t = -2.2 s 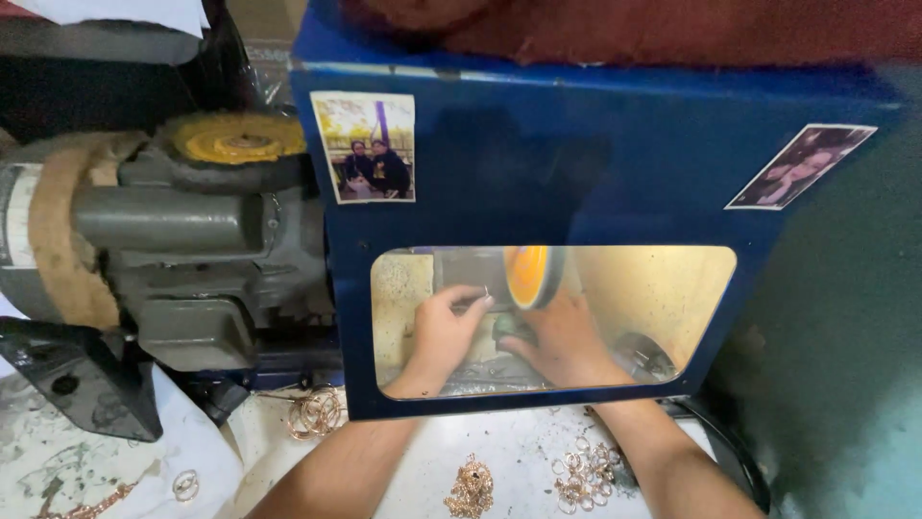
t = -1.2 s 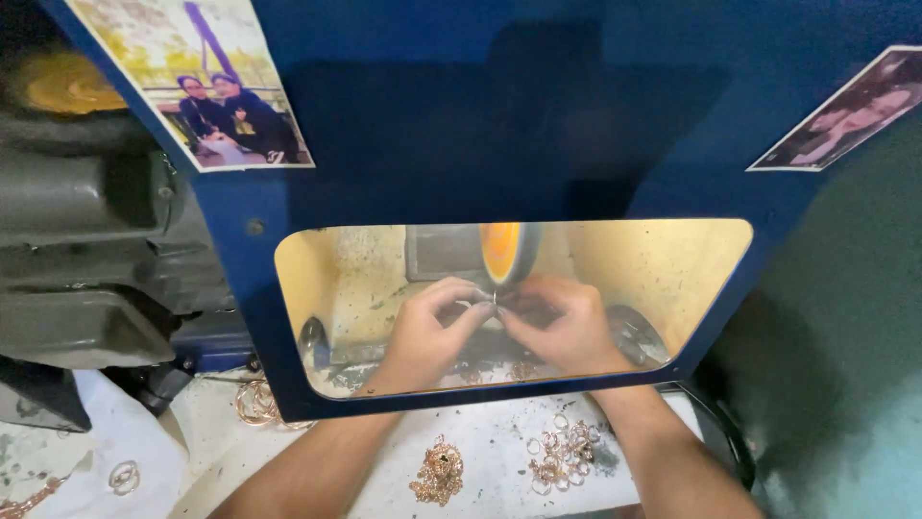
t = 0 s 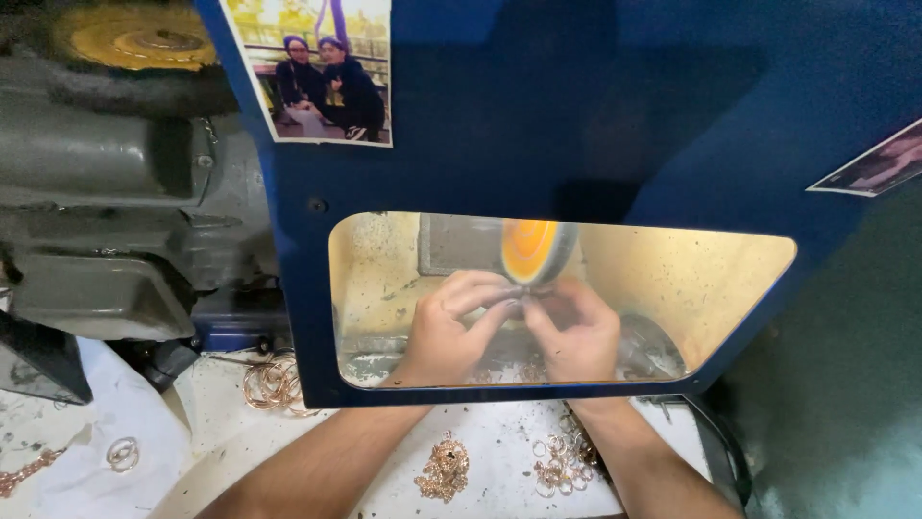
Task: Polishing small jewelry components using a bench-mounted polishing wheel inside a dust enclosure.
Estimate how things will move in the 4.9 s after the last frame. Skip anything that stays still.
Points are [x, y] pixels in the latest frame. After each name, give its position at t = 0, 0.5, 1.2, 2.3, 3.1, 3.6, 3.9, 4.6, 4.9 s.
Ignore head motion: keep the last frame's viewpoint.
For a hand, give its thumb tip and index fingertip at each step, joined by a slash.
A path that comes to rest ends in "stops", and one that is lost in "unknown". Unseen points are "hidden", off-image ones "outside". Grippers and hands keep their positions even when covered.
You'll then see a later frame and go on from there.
left hand: [517, 301]/[520, 295] [519, 302]/[528, 293] [526, 319]/[533, 299] [523, 308]/[528, 302] [521, 305]/[528, 299] [521, 303]/[526, 294] [517, 302]/[525, 291] [522, 305]/[531, 294] [527, 307]/[537, 301]
right hand: [521, 297]/[535, 285] [525, 296]/[535, 288] [526, 300]/[538, 294] [529, 297]/[535, 296] [528, 296]/[538, 294] [528, 290]/[538, 288] [525, 291]/[540, 288] [527, 300]/[542, 295] [537, 302]/[547, 304]

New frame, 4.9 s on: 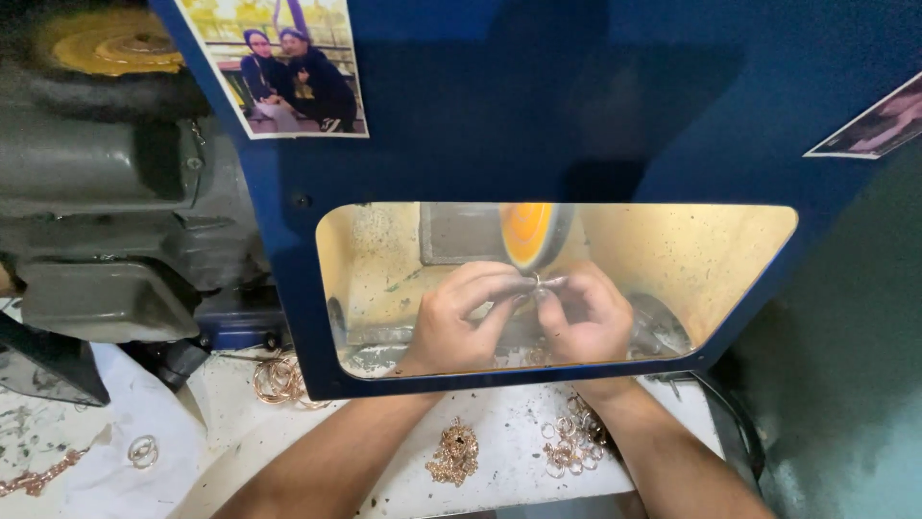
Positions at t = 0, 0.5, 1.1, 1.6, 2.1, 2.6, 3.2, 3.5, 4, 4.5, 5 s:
small rose-gold ring: [537, 283] [523, 293] [513, 268] [513, 265] [514, 284] [515, 286] [512, 269] [514, 273] hidden hidden hidden
left hand: [527, 290]/[536, 284] [516, 294]/[520, 289] [503, 267]/[508, 265] [506, 269]/[511, 269] [509, 286]/[516, 287] [518, 289]/[519, 286] [511, 271]/[516, 267] [514, 277]/[516, 268] [507, 276]/[506, 278] [479, 248]/[486, 259] [478, 252]/[482, 272]
right hand: [538, 285]/[548, 286] [519, 307]/[513, 299] [509, 272]/[508, 277] [520, 268]/[519, 278] [517, 294]/[519, 288] [514, 297]/[523, 285] [513, 272]/[507, 277] [516, 279]/[515, 277] [559, 354]/[559, 342] [641, 410]/[633, 393] [587, 436]/[573, 422]

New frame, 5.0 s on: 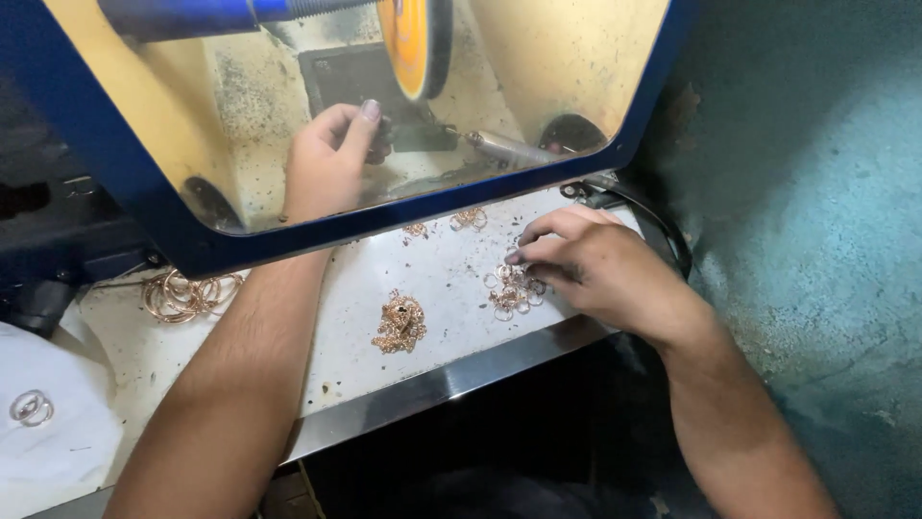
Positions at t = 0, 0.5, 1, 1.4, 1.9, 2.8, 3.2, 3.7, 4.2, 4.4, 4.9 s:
small rose-gold ring: hidden hidden [508, 265] [493, 230] [421, 140] [435, 127] [434, 121] [432, 120] [434, 134] [436, 143] [434, 121]
left hand: [374, 105]/[387, 133] [388, 111]/[394, 127] [392, 118]/[400, 131] [403, 128]/[408, 131] [411, 131]/[413, 118] [428, 136]/[424, 123] [427, 122]/[426, 121] [424, 124]/[425, 118] [426, 138]/[426, 132] [424, 140]/[427, 138] [428, 126]/[430, 119]
right hand: [530, 276]/[516, 269] [534, 242]/[531, 234] [518, 276]/[518, 261] [512, 241]/[509, 232] [428, 157]/[428, 137] [439, 147]/[447, 127] [433, 138]/[440, 117] [433, 141]/[447, 121] [436, 152]/[451, 128] [437, 152]/[456, 130] [431, 127]/[445, 118]

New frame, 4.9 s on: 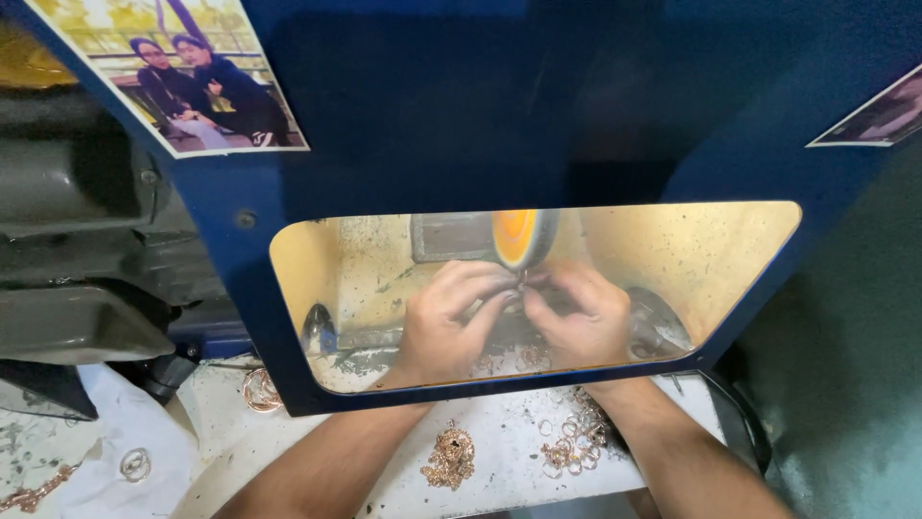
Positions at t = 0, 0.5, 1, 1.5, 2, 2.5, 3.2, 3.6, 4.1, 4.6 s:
small rose-gold ring: [520, 283] [528, 281] [527, 279] [540, 300] [530, 310] [507, 270] [503, 269] [503, 279] [507, 285] [508, 269]
left hand: [514, 289]/[518, 285] [517, 292]/[522, 285] [516, 289]/[521, 284] [514, 305]/[504, 283] [515, 306]/[517, 295] [501, 272]/[504, 272] [501, 268]/[512, 276] [497, 283]/[501, 285] [509, 283]/[513, 280] [502, 267]/[509, 261]
right hand: [516, 284]/[531, 279] [521, 290]/[536, 284] [519, 286]/[535, 281] [529, 321]/[531, 311] [528, 322]/[521, 318] [507, 276]/[500, 277] [505, 276]/[499, 276] [505, 288]/[507, 287] [505, 292]/[508, 282] [515, 274]/[505, 280]

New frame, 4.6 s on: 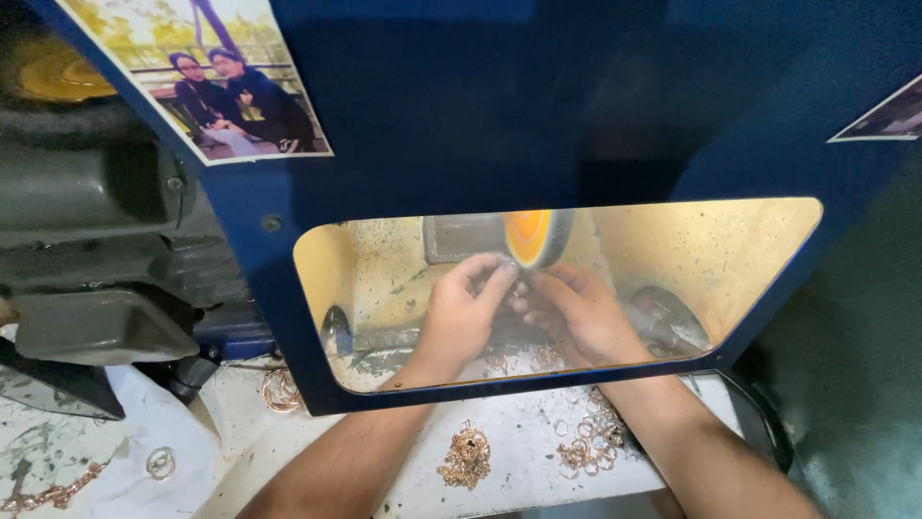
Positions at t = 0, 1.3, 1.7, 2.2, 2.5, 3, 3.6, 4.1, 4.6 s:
small rose-gold ring: hidden hidden hidden hidden [625, 424] [538, 285] stops
left hand: [514, 267]/[521, 260] [511, 272]/[513, 271] [513, 275]/[516, 278] [515, 278]/[516, 281] [515, 279]/[521, 278] [527, 297]/[528, 285] [521, 283]/[528, 276] [530, 295]/[536, 289] [526, 286]/[533, 279]
right hand: [527, 274]/[517, 279] [597, 347]/[592, 343] [601, 449]/[597, 428] [621, 444]/[615, 423] [628, 429]/[631, 422] [531, 302]/[545, 282] [531, 287]/[544, 279] [538, 298]/[551, 284] [531, 294]/[549, 274]

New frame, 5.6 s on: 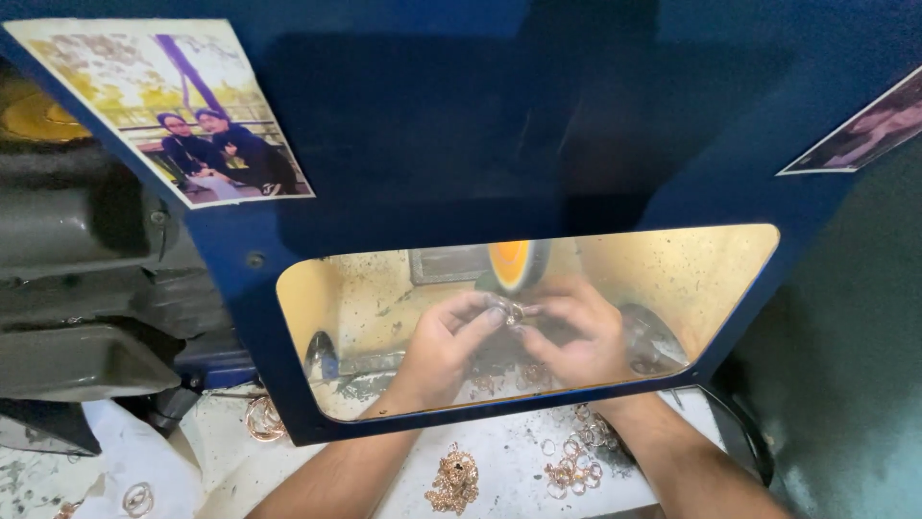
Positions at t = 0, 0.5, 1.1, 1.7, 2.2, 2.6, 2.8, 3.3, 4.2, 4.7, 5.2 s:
small rose-gold ring: [514, 313] [515, 299] [516, 299] [528, 302] [526, 301] [516, 319] [517, 324] [511, 297] [508, 296] [504, 302] [503, 293]
right hand: [514, 321]/[526, 309] [515, 300]/[517, 296] [520, 300]/[519, 293] [532, 309]/[533, 300] [532, 308]/[532, 302] [526, 323]/[531, 320] [523, 328]/[524, 321] [511, 300]/[510, 296] [506, 305]/[500, 299] [508, 308]/[503, 300] [509, 299]/[508, 298]

